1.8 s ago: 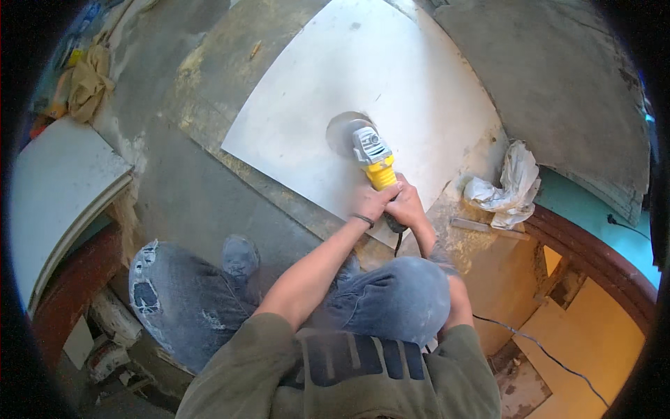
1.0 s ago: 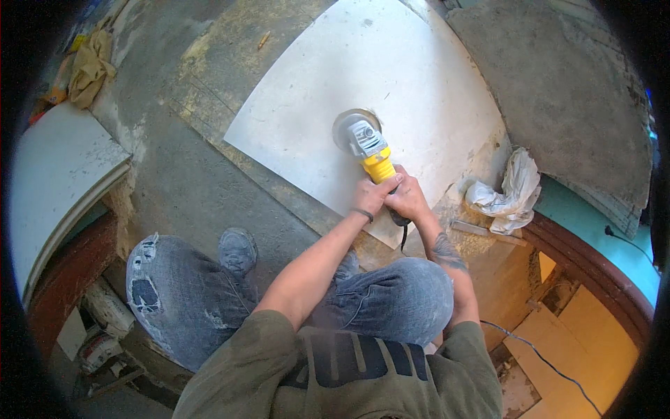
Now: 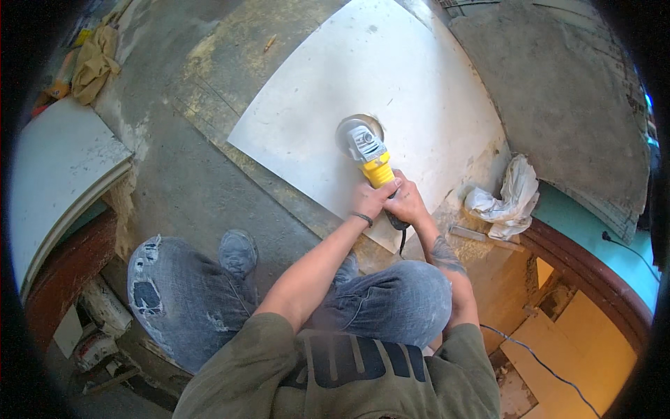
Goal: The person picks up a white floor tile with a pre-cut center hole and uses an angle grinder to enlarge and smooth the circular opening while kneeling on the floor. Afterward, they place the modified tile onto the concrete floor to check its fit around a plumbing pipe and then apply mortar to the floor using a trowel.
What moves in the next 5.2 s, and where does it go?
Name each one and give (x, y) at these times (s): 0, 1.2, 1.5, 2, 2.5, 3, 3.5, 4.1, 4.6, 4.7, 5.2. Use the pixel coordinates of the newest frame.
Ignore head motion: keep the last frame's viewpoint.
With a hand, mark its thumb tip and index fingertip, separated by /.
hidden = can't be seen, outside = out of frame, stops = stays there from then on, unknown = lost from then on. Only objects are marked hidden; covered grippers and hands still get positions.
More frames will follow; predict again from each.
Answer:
yellow angle grinder: (375, 163) (402, 175) (387, 170) (370, 163) (367, 164) (368, 162) (421, 180) (447, 208) (424, 204) (434, 203) (434, 213)
left hand: (400, 182)/(388, 180) (419, 198)/(408, 189) (410, 194)/(399, 188) (396, 180)/(388, 179) (391, 183)/(387, 178) (387, 181)/(382, 181) (420, 196)/(424, 194) (433, 226)/(444, 222) (436, 235)/(427, 219) (432, 225)/(426, 215) (413, 207)/(433, 215)
right hand: (379, 196)/(388, 177) (396, 203)/(404, 186) (393, 202)/(398, 182) (380, 197)/(384, 177) (377, 197)/(385, 179) (381, 194)/(385, 177) (412, 217)/(425, 197) (422, 239)/(445, 223) (410, 233)/(430, 220) (410, 234)/(428, 217) (408, 244)/(427, 222)

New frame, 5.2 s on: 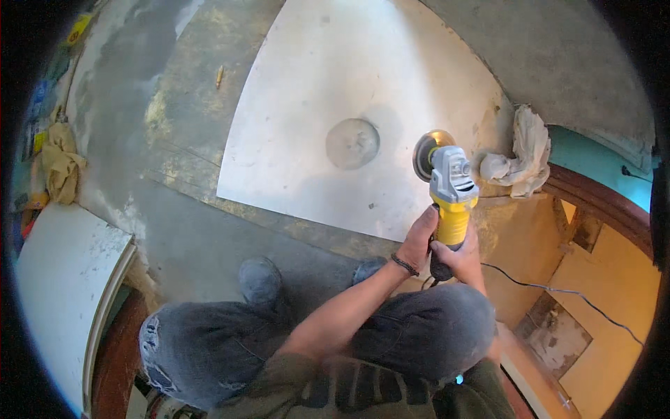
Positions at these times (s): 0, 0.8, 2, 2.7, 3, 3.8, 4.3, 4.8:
yellow angle grinder: (453, 203) (347, 178) (425, 133) (418, 55) outside outside (388, 27) (332, 138)
left hand: (430, 205)/(453, 204) (364, 202)/(358, 191) (445, 170)/(421, 152) (423, 137)/(401, 118) (398, 16)/(390, 22) outside/(408, 3) (341, 24)/(363, 37) (322, 98)/(342, 122)
right hand: (435, 245)/(448, 214) (357, 219)/(370, 199) (424, 190)/(435, 166) (399, 136)/(409, 157) outside/(373, 41) (353, 79)/(359, 115) (313, 31)/(331, 41) (313, 70)/(329, 105)

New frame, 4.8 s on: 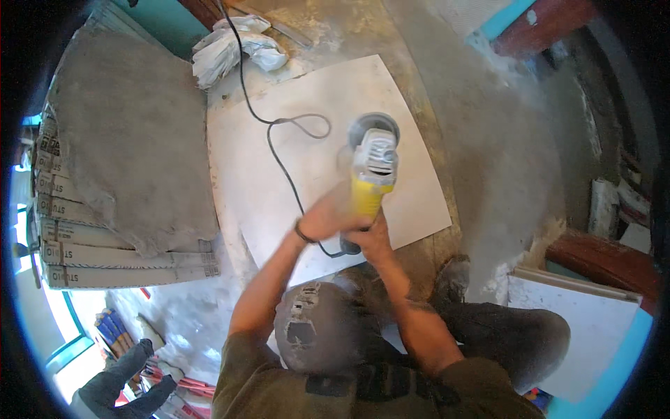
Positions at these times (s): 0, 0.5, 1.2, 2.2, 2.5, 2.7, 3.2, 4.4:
yellow angle grinder: (371, 183) (356, 195) (351, 196) stops
left hand: (352, 209)/(354, 185) (263, 190)/(261, 187) (319, 189)/(319, 184) (353, 217)/(348, 211) (353, 216)/(349, 210) (353, 215)/(350, 209) (353, 215)/(349, 210) (349, 221)/(342, 213)
right hand: (343, 230)/(354, 202) (343, 232)/(357, 212) (343, 233)/(360, 212) (342, 235)/(359, 221) stops

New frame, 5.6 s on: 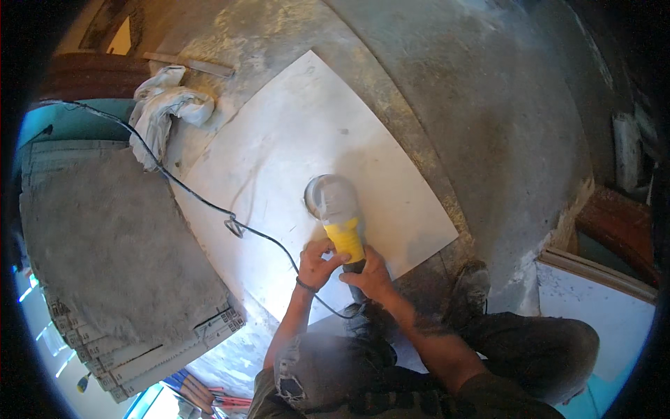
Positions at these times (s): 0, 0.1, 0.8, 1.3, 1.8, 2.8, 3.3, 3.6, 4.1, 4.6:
yellow angle grinder: (341, 226) (342, 225) (337, 226) (351, 200) (400, 225) hidden outside (234, 29) (235, 54) (252, 59)
left hand: (346, 257)/(339, 249) (347, 258)/(338, 250) (338, 255)/(334, 251) (333, 256)/(324, 237) (399, 275)/(377, 236) (227, 75)/(254, 57) (362, 157)/(316, 168) (363, 156)/(321, 167) (365, 155)/(321, 173) (369, 268)/(380, 287)
right hand: (341, 276)/(356, 251) (341, 276)/(356, 250) (340, 278)/(353, 250) (345, 263)/(358, 234) (385, 262)/(413, 232) unknown

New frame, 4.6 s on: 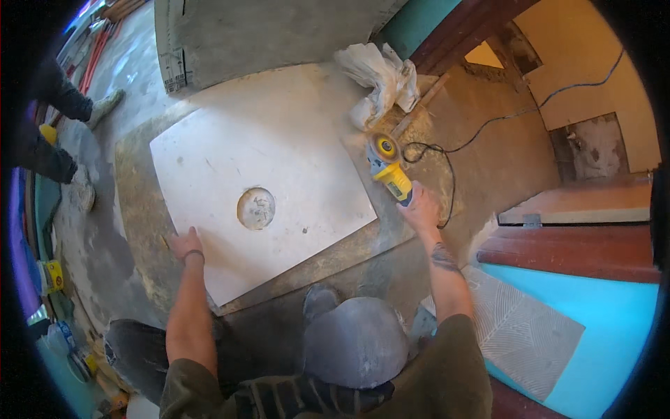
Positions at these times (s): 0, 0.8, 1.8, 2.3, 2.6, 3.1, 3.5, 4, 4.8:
left hand: (195, 225)/(176, 232) (46, 233)/(41, 127) unknown
right hand: (403, 205)/(417, 185) (400, 204)/(419, 188) (377, 218)/(384, 111) outside outside (277, 36)/(277, 57) (423, 414)/(426, 408) (597, 221)/(584, 221) (571, 210)/(569, 214)

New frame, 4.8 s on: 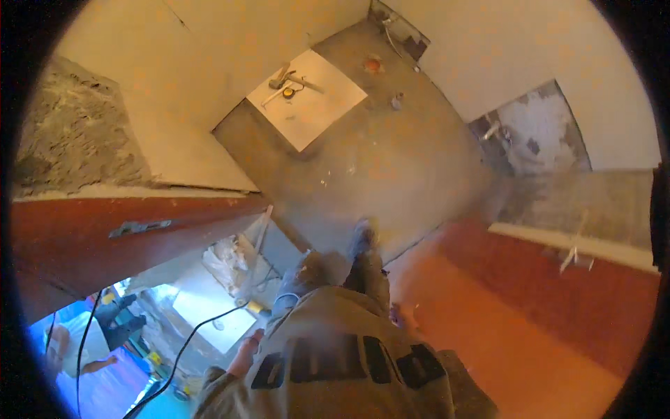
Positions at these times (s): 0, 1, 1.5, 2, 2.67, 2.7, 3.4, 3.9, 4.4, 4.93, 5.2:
yellow and black tape measure: (288, 92) (288, 92) (288, 92) (288, 92) (288, 92) (288, 92) (288, 92) (288, 92) (288, 92) (302, 103) (290, 114)
short white plastic tube: (274, 96) (274, 96) (274, 96) (274, 96) (274, 96) (274, 96) (274, 96) (274, 96) (274, 96) (289, 94) (313, 90)
left hand: (270, 335)/(272, 333) (309, 189)/(305, 187) (402, 229)/(399, 226) (430, 192)/(426, 197) (441, 196)/(438, 203) (441, 195)/(438, 201) (428, 213)/(419, 221) (304, 194)/(299, 195) (301, 113)/(291, 109) (310, 108)/(303, 105) (299, 116)/(294, 114)
right hand: (396, 302)/(396, 304) (459, 165)/(457, 161) (467, 104)/(466, 106) (480, 106)/(478, 109) (470, 92)/(472, 97) (471, 92)/(472, 96) (449, 82)/(451, 85) (401, 107)/(400, 103) (316, 82)/(311, 77) (304, 90)/(304, 88) (329, 87)/(329, 82)

